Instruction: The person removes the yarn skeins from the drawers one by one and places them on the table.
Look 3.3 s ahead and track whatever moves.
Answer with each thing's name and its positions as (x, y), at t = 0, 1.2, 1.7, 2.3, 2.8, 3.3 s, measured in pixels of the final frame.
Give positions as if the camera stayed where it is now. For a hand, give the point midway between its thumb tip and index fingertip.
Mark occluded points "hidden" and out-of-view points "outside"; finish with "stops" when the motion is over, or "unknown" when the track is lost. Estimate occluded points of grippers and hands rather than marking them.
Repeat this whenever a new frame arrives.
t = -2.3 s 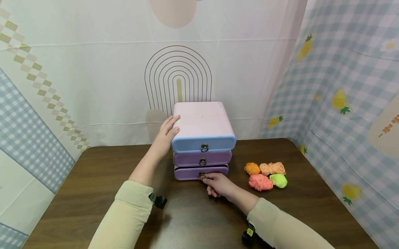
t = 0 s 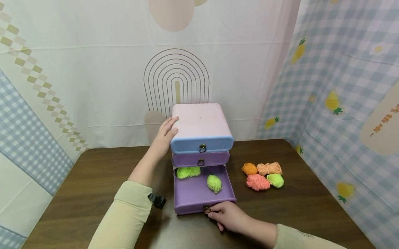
right hand: (208, 215) (207, 224) (213, 229) (216, 216) (217, 196) (213, 186)

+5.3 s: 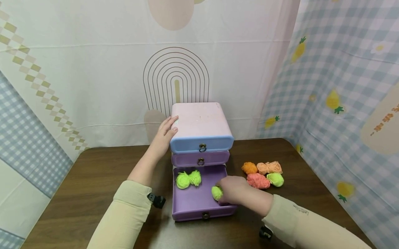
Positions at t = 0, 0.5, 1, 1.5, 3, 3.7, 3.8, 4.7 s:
small oval lime green yarn skein: (218, 193) (217, 189) (221, 182) (239, 182) (262, 197) (264, 199) (264, 199) (263, 195)
right hand: (220, 197) (215, 191) (219, 182) (236, 182) (263, 195) (267, 195) (267, 195) (263, 195)

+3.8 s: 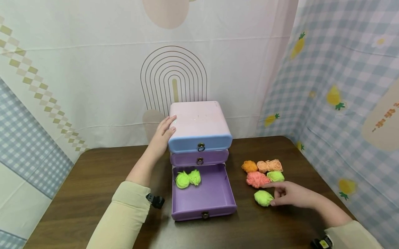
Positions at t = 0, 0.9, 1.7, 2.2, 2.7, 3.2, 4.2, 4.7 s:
right hand: (268, 194) (263, 194) (262, 188) (240, 179) (205, 175) (195, 176) (192, 179) (195, 181)

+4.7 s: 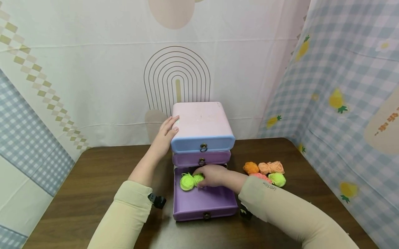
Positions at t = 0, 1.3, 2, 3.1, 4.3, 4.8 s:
large two-lobed lime green yarn skein: (193, 181) (195, 182) (211, 178) (287, 188) (286, 193) (285, 193)
right hand: (196, 182) (199, 180) (216, 176) (291, 187) (293, 186) (287, 186)

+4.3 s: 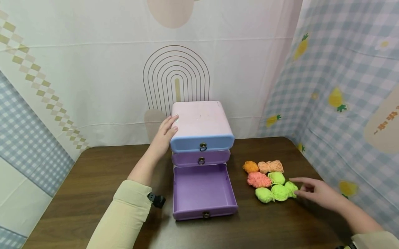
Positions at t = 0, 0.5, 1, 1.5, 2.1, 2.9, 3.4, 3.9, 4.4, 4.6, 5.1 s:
purple drawer with ring pull: (204, 194) (204, 194) (204, 194) (204, 194) (204, 194) (202, 194) (203, 194) (203, 194) (203, 194) (203, 193) (202, 186)
right hand: (292, 185) (287, 185) (267, 194) (246, 213) (222, 224) (212, 223) (209, 222) (206, 221) (206, 219) (207, 218) (205, 201)

